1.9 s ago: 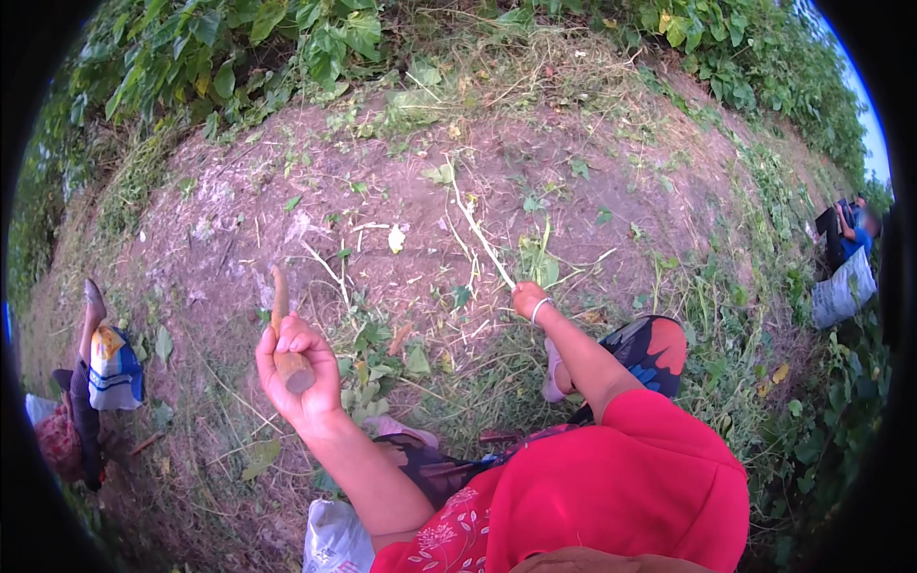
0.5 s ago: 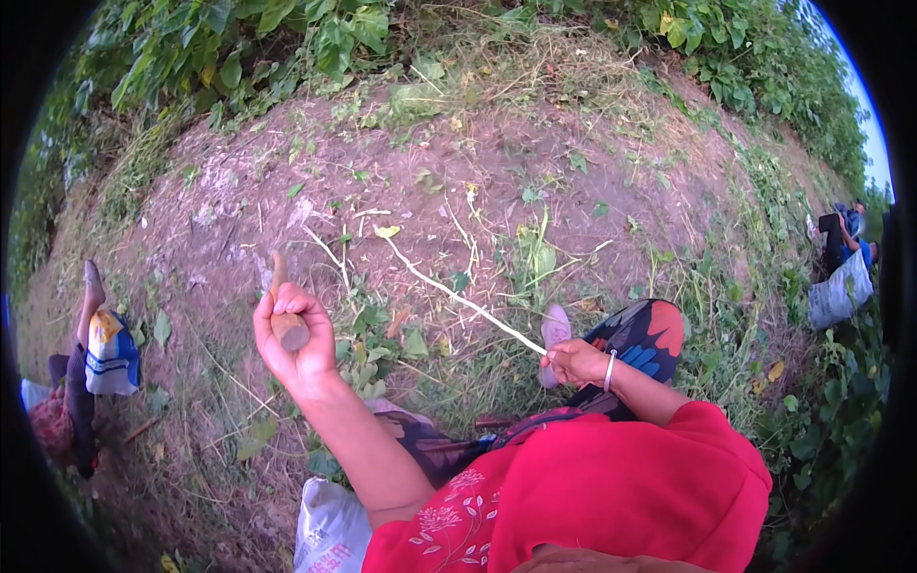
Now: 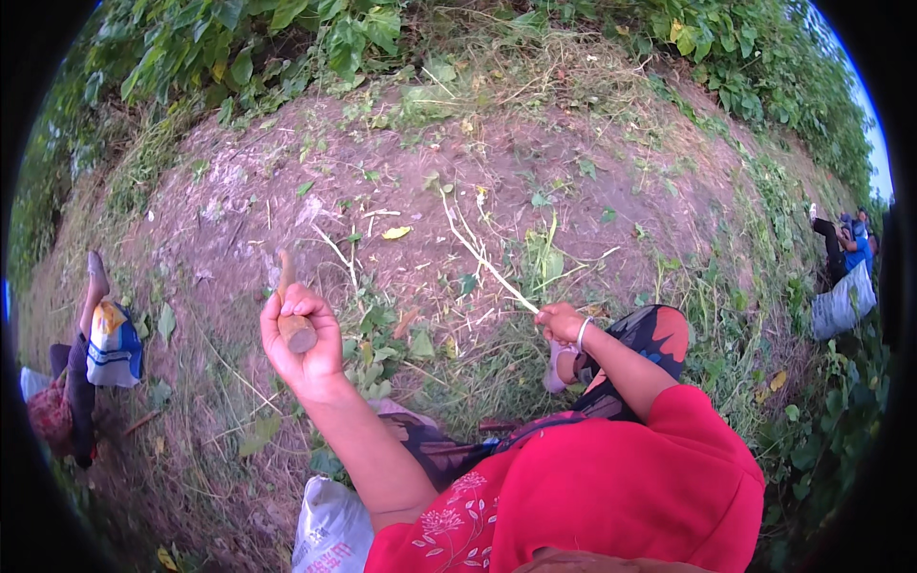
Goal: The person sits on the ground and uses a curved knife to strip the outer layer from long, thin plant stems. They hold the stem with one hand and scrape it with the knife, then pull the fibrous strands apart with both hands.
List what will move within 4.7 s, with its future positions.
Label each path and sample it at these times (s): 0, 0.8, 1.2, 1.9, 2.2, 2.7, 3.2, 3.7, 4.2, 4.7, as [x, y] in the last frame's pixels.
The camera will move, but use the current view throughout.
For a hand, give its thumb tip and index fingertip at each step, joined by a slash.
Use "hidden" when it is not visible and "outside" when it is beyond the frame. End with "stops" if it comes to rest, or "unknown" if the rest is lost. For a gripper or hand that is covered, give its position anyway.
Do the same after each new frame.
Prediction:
sickle with wooden handle: [287, 278] [280, 286] [278, 290] [278, 290] [276, 293] [271, 299] [270, 300] [276, 296] stops
long pale peeled stem: [484, 262] [474, 293] [482, 314] [471, 317] [412, 203] [450, 274] [424, 314] [436, 297] [422, 275] [443, 330]
left hand: [273, 297]/[287, 265] [267, 303]/[290, 274] [266, 307]/[287, 274] [264, 308]/[281, 276] [266, 309]/[277, 275] [264, 313]/[283, 276] [264, 316]/[281, 284] [269, 313]/[288, 279] [267, 313]/[289, 279] [263, 313]/[278, 286]
right hand: [540, 317]/[538, 325] [565, 354]/[564, 367] [579, 369]/[578, 379] [581, 375]/[579, 388] [551, 346]/[548, 350] [543, 359]/[543, 366] [517, 377]/[518, 385] [514, 367]/[512, 377] [505, 357]/[505, 368] [545, 389]/[541, 398]

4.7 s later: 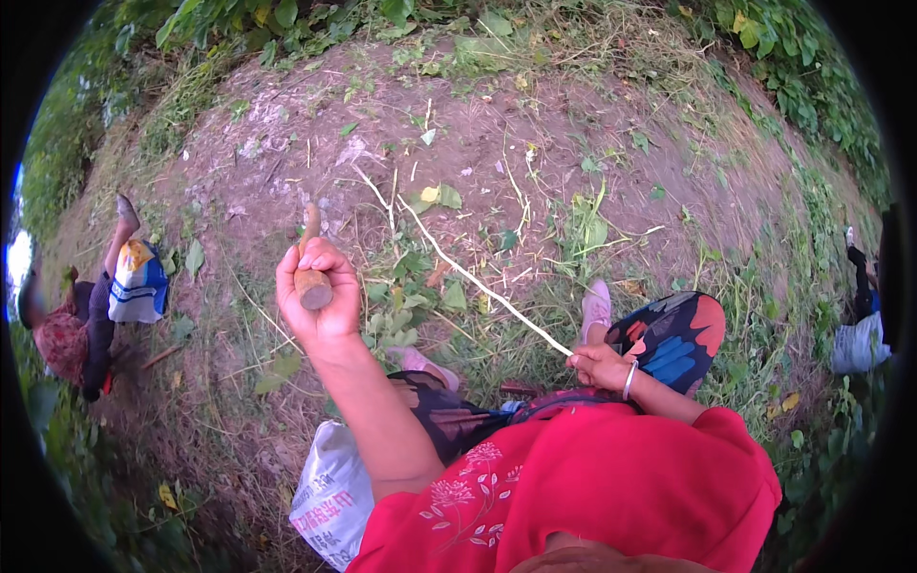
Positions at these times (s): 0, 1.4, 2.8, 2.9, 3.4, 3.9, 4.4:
sickle with wooden handle: [309, 235] [319, 228] [337, 212] [338, 213] [344, 211] [347, 204] [341, 211]
long pale peeled stem: [477, 284] [510, 248] [489, 156] [508, 101] [499, 206] [510, 232] [572, 119]
left hand: [292, 250]/[310, 223] [328, 231]/[326, 209] [325, 225]/[352, 199] [327, 229]/[354, 205] [327, 231]/[353, 212] [330, 223]/[349, 199] [324, 228]/[353, 203]
right hand: [572, 359]/[568, 368] [597, 338]/[593, 351] [561, 271]/[568, 279] [573, 233]/[570, 248] [557, 298]/[561, 309] [559, 297]/[565, 304] [567, 261]/[562, 272]

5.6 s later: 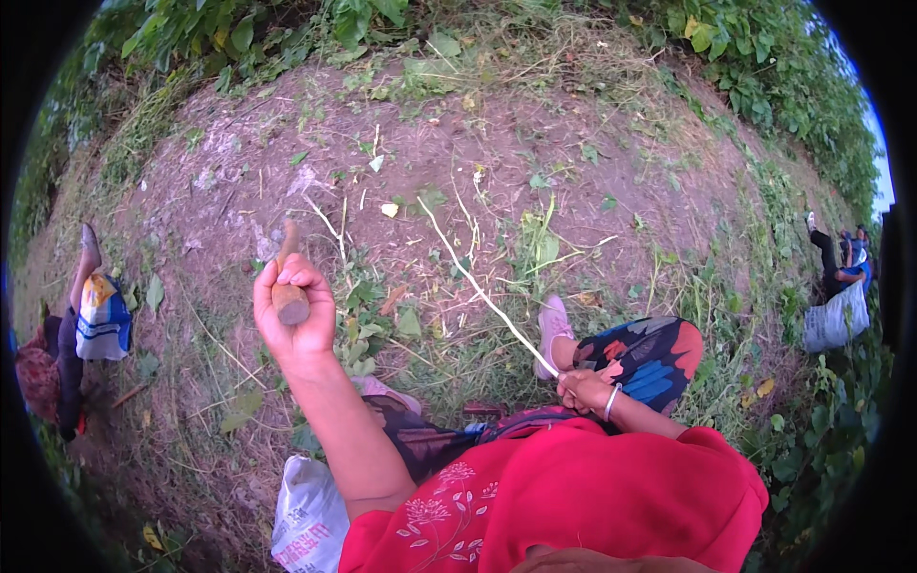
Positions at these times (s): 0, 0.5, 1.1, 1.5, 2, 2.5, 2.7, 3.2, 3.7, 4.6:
sickle with wooden handle: [287, 249] [283, 253] [279, 254] [282, 253] [269, 262] [271, 260] [269, 263] [269, 265] [268, 269] [246, 285]
long pale peeled stem: [480, 292] [460, 258] [484, 295] [444, 252] [462, 118] [437, 136] [460, 106] [463, 122] [436, 185] [420, 199]
left hand: [272, 265]/[298, 236] [268, 267]/[295, 237] [266, 268]/[294, 239] [266, 269]/[293, 239] [255, 280]/[274, 249] [257, 282]/[275, 247] [256, 282]/[284, 249] [256, 286]/[284, 251] [257, 290]/[276, 252] [229, 305]/[250, 269]
right hand: [561, 375]/[562, 392] [542, 340]/[543, 357] [564, 371]/[567, 387] [525, 332]/[529, 350] [493, 248]/[489, 259] [503, 256]/[503, 271] [492, 225]/[488, 239] [505, 243]/[498, 258] [492, 286]/[489, 297] [502, 305]/[501, 320]

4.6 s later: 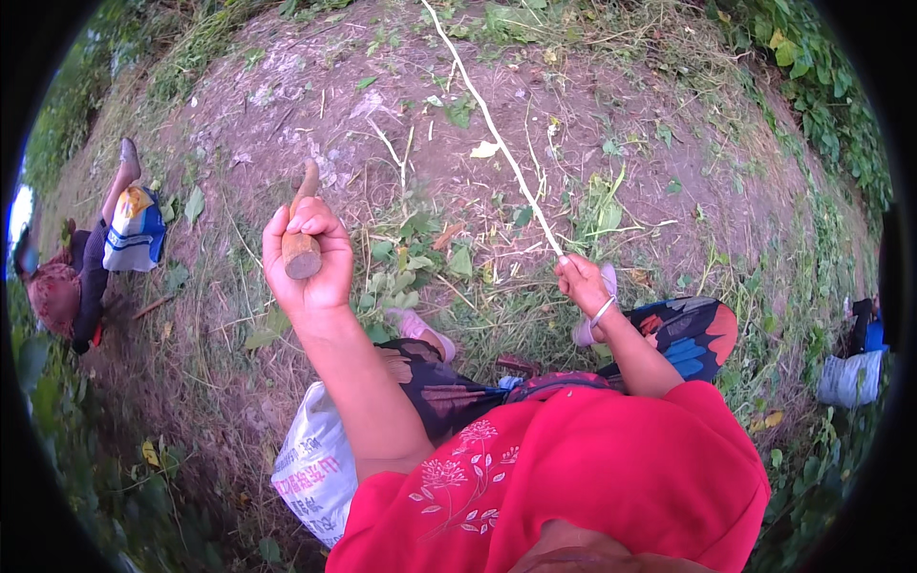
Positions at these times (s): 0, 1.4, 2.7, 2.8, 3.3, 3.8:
sickle with wooden handle: [305, 192] [439, 153] [430, 157] [438, 153] [421, 152] [360, 163]
long pale peeled stem: [497, 136] hidden hidden hidden [507, 40] [506, 53]
left hand: [283, 211]/[312, 175] [421, 149]/[437, 155] [411, 152]/[425, 159] [417, 149]/[429, 158] [414, 149]/[430, 135] [345, 170]/[375, 143]
right hand: [563, 260]/[558, 275] [658, 523]/[593, 497] [602, 535]/[566, 508] [611, 515]/[574, 487] [627, 260]/[571, 254] [550, 160]/[547, 169]

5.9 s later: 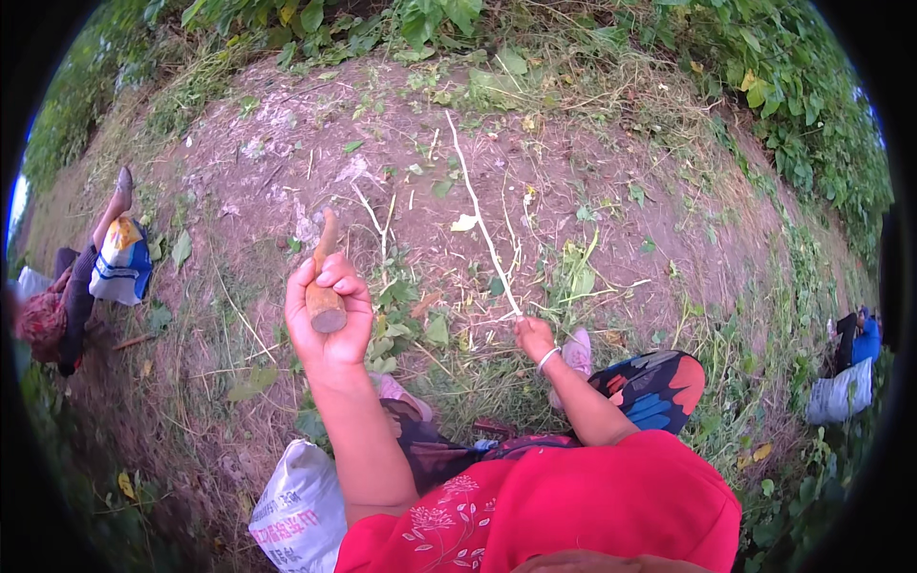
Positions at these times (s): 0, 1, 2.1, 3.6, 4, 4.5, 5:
sickle with wooden handle: [325, 245] [343, 231] [344, 232] [430, 306] [470, 381] [462, 415] [470, 425]
long pale peeled stem: [479, 215] [491, 168] [533, 133] [533, 214] [535, 249] [539, 245] [507, 220]
left hand: [309, 257]/[331, 226] [325, 252]/[354, 226] [330, 244]/[361, 217] [452, 335]/[450, 338] [484, 426]/[480, 426] [465, 480]/[448, 444] [432, 462]/[409, 433]
right hand: [520, 313]/[518, 325] [526, 297]/[526, 307] [539, 285]/[538, 293] [544, 357]/[533, 371] [549, 360]/[539, 374] [552, 360]/[542, 373] [540, 371]/[532, 374]

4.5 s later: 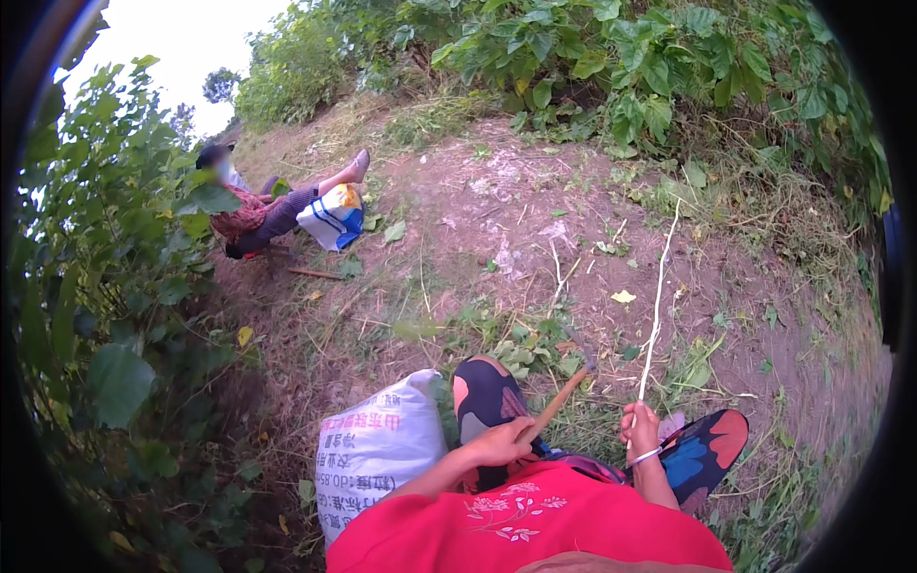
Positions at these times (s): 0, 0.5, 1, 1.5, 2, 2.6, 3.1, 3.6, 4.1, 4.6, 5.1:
long pale peeled stem: [658, 304] [641, 282] [627, 323] [582, 321] [536, 341] [659, 252] [736, 425] [723, 458] [740, 357] [722, 300] [671, 240]
left hand: [528, 450]/[533, 421] [519, 406]/[515, 383] [577, 351]/[574, 336] [592, 374]/[596, 361] [601, 373]/[604, 363] [598, 351]/[603, 327] [588, 362]/[596, 339] stops
right hand: [640, 401]/[628, 410] [628, 408]/[621, 411] [628, 418]/[620, 423] [617, 419]/[610, 427] [627, 416]/[629, 430] [729, 351]/[728, 365] [726, 528]/[714, 542] [705, 557]/[692, 570] [736, 501]/[724, 517] [742, 432]/[734, 444] [707, 307]/[705, 303]

